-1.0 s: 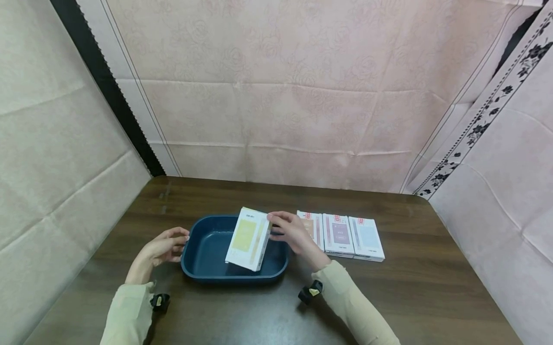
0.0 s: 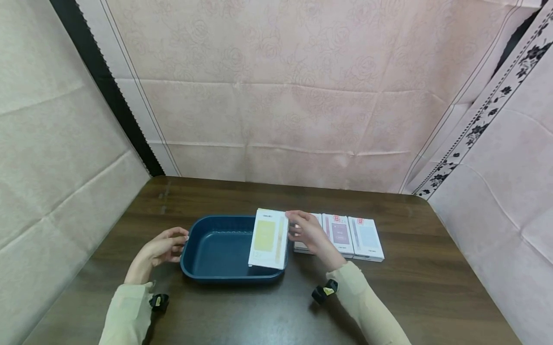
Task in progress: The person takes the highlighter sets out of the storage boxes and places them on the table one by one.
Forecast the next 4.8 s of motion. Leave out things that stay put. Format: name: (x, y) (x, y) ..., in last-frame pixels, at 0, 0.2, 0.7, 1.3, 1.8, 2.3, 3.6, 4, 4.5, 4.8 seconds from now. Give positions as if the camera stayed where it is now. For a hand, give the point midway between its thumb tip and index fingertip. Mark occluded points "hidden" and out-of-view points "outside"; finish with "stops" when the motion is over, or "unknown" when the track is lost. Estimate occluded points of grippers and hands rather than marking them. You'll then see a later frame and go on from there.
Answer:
white highlighter box with yellow panel: (269, 239) (275, 239) (290, 239) (304, 239) (314, 242) (329, 242) (378, 234) (391, 232) (402, 228) (408, 236)
right hand: (284, 213) (289, 213) (304, 213) (317, 214) (329, 218) (343, 219) (390, 214) (403, 210) (411, 206) (419, 217)

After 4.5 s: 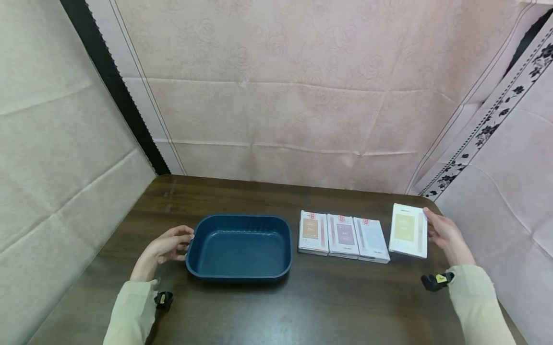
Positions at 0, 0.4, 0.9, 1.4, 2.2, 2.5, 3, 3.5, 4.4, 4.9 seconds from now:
white highlighter box with yellow panel: (409, 230) (415, 238) (412, 241) (409, 243) (408, 243) (406, 244) (401, 244) stops
right hand: (418, 208) (426, 218) (420, 224) (420, 227) (418, 235) (415, 236) (410, 236) stops

